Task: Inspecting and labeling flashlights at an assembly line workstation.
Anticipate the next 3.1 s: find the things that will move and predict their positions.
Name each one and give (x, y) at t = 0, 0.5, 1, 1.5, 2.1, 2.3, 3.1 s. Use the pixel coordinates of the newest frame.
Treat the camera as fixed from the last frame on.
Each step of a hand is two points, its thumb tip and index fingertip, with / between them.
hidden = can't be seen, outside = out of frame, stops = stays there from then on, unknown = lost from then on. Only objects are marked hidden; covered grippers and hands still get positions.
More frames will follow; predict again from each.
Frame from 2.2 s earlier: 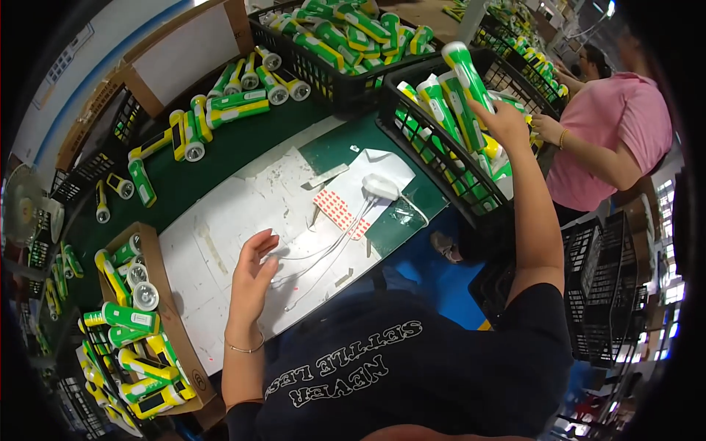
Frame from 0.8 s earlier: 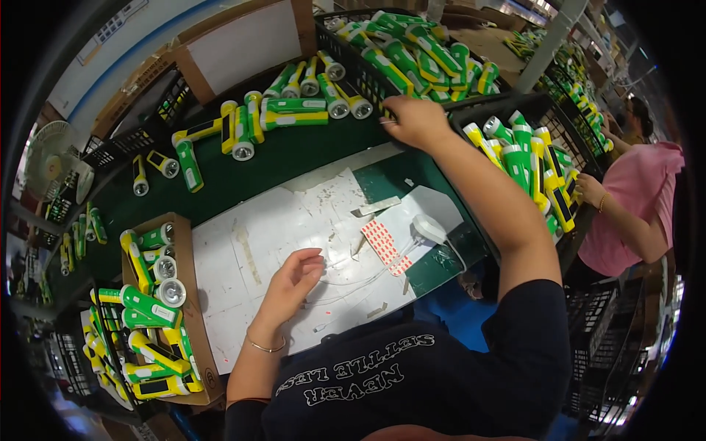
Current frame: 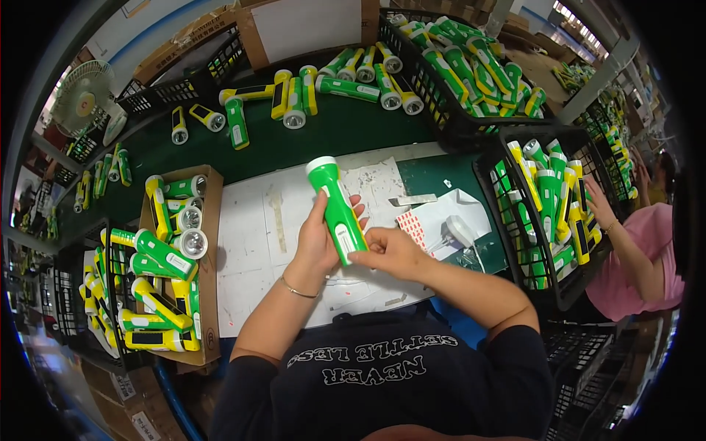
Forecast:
green and yellow flashlight: (338, 212) (336, 251) (345, 260) (339, 264) (336, 272) (331, 275) (335, 245)
white charging cable: (374, 274) (372, 274) (370, 259) (365, 267) (364, 286) (364, 286) (371, 267)
left hand: (316, 192)/(343, 193) (323, 222)/(347, 236) (328, 231)/(347, 233) (336, 238)/(344, 232) (307, 295)/(306, 269) (312, 304)/(308, 274) (339, 272)/(320, 236)
right hand: (351, 259)/(364, 257) (366, 281)/(371, 279) (360, 284)/(367, 281) (348, 278)/(368, 273) (379, 277)/(364, 230) (371, 277)/(353, 230) (352, 248)/(353, 246)

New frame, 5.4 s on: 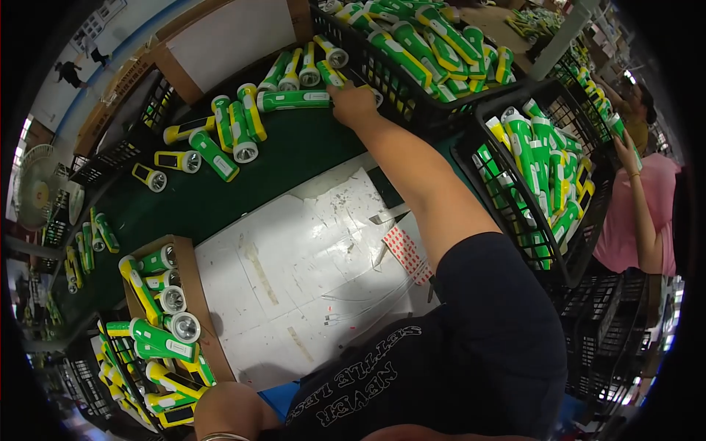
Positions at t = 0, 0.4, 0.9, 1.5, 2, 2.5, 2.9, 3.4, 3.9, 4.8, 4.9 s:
green and yellow flashlight: (332, 77) (340, 231) (309, 295) (311, 296) (296, 299) (313, 311) (315, 311) (300, 298) (312, 288) (345, 308) (348, 332)
white charging cable: (364, 298) (364, 298) (364, 298) (341, 295) (350, 311) (358, 319) (358, 319) (338, 303) (353, 313) (376, 340) (376, 340)
right hand: (339, 106)/(333, 88) (339, 178)/(319, 155) (339, 273)/(333, 248) (345, 311)/(349, 304) (342, 354)/(356, 344) (339, 287)/(341, 262) (359, 306)/(336, 265) (325, 295)/(323, 277) (336, 289)/(335, 283) (337, 278)/(342, 270) (351, 286)/(343, 285)

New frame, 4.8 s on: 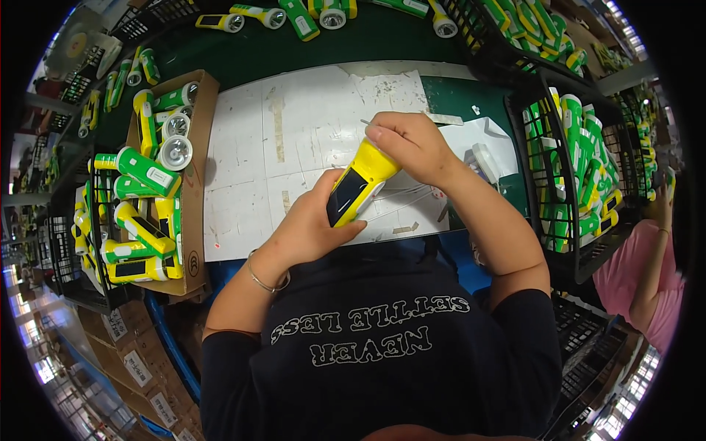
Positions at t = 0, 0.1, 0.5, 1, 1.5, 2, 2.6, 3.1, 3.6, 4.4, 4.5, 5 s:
green and yellow flashlight: (360, 183) (356, 204) (361, 176) (347, 167) (337, 163) (368, 136) (585, 146) (571, 126) stops
green and yellow flashlight: (300, 19) (300, 19) (300, 19) (300, 19) (300, 19) (300, 19) (296, 15) (289, 64) (328, 140) (341, 154) (342, 158) (332, 160)
white charging cable: (406, 190) (406, 190) (406, 190) (406, 190) (371, 195) (373, 194) (375, 193) (375, 193) (383, 188) (370, 167) (370, 172) (365, 175)
left hand: (360, 222)/(349, 177) (355, 246)/(373, 210) (351, 216)/(349, 173) (351, 165)/(355, 144) (330, 136)/(354, 145) (290, 123)/(345, 109) (313, 37)/(283, 25) (288, 54)/(295, 62) (321, 111)/(345, 117) (336, 124)/(353, 130) (324, 123)/(349, 126) (337, 133)/(343, 129)
right hand: (369, 138)/(372, 141) (383, 144)/(371, 150) (384, 136)/(374, 139) (409, 98)/(381, 105) (368, 188)/(370, 202) (403, 202)/(416, 177) (587, 165)/(592, 187) (589, 147)/(587, 144) (405, 183)/(411, 175) (367, 185)/(374, 180) (363, 205)/(374, 201) (350, 179)/(388, 184)

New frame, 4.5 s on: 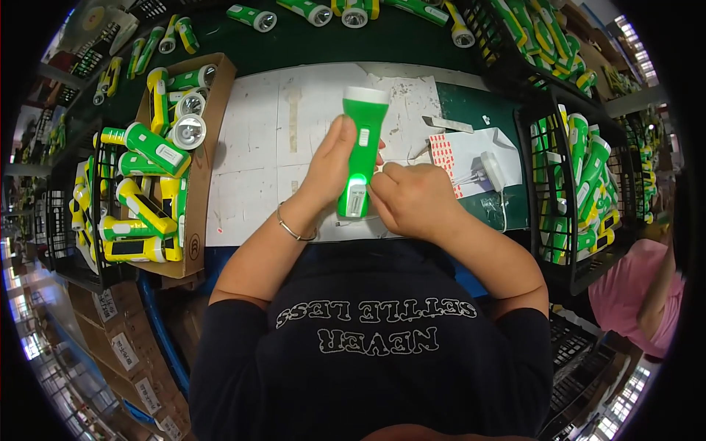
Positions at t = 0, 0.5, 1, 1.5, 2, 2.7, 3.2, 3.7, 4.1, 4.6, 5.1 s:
green and yellow flashlight: (361, 153) (351, 154) (362, 161) (332, 162) (352, 152) (342, 132) (384, 204) (387, 173) (385, 199) stops
white charging cable: (382, 171) (378, 173) (386, 193) (369, 184) (387, 183) (385, 187) (438, 190) stops
left hand: (345, 117)/(367, 124) (356, 129)/(361, 126) (330, 190)/(330, 158) (344, 193)/(333, 154) (358, 185)/(343, 140) (346, 167)/(332, 120) (381, 236)/(395, 190) (372, 208)/(374, 161) (379, 230)/(392, 199) (382, 223)/(381, 198) (374, 204)/(396, 203)
right hand: (374, 202)/(386, 199) (364, 175)/(401, 184) (400, 181)/(394, 128) (360, 169)/(365, 149) (374, 163)/(381, 165) (381, 174)/(390, 177) (404, 144)/(400, 150) (402, 135)/(400, 141) (415, 140)/(404, 139) (396, 139)/(394, 149) (399, 122)/(392, 146)

